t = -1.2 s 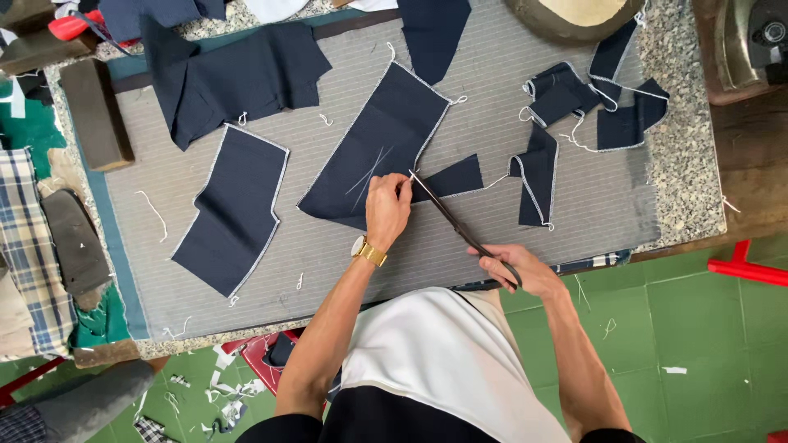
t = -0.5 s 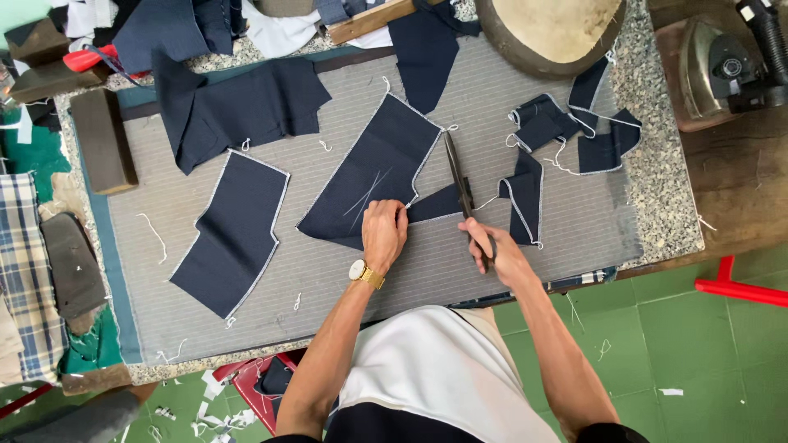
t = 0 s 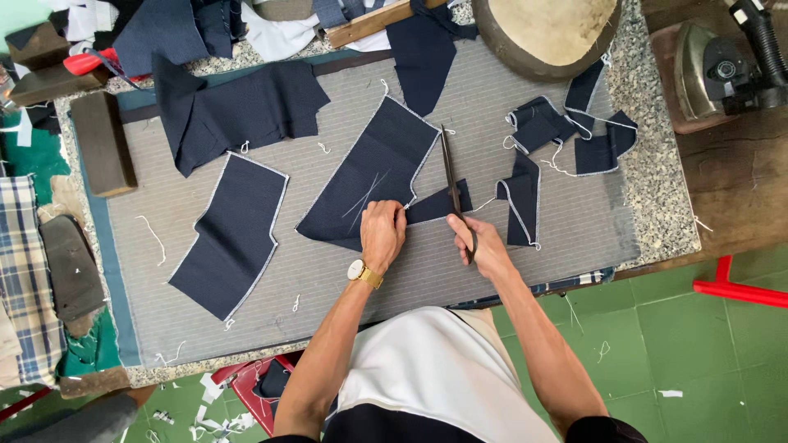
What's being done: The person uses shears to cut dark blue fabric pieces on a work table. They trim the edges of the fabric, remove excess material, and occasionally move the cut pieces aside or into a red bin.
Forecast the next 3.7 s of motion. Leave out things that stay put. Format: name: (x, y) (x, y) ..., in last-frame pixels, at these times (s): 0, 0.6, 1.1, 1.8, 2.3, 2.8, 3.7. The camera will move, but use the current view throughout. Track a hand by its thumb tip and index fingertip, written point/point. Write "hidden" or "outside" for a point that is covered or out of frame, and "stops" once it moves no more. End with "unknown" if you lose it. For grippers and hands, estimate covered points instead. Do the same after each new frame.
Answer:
large tailor's shears: (456, 199) (510, 206) (485, 220) (433, 224) (470, 216) (492, 246) (400, 263)
navy fabric panel with chalk cross: (371, 174) (377, 169) (351, 215) (331, 236) (323, 207) (327, 190) (327, 190)
tapered navy fabric strip: (432, 206) (432, 206) (394, 239) (367, 260) (367, 260) (391, 252) (361, 264)
left hand: (401, 211)/(402, 213) (375, 167)/(368, 148) (374, 235)/(373, 208) (372, 220)/(370, 200) (371, 187)/(360, 159) (400, 220)/(392, 199) (327, 288)/(319, 270)
right hand: (450, 215)/(449, 229) (513, 234)/(495, 237) (488, 251)/(480, 245) (435, 248)/(439, 245) (472, 246)/(471, 236) (503, 282)/(488, 274) (424, 291)/(417, 275)

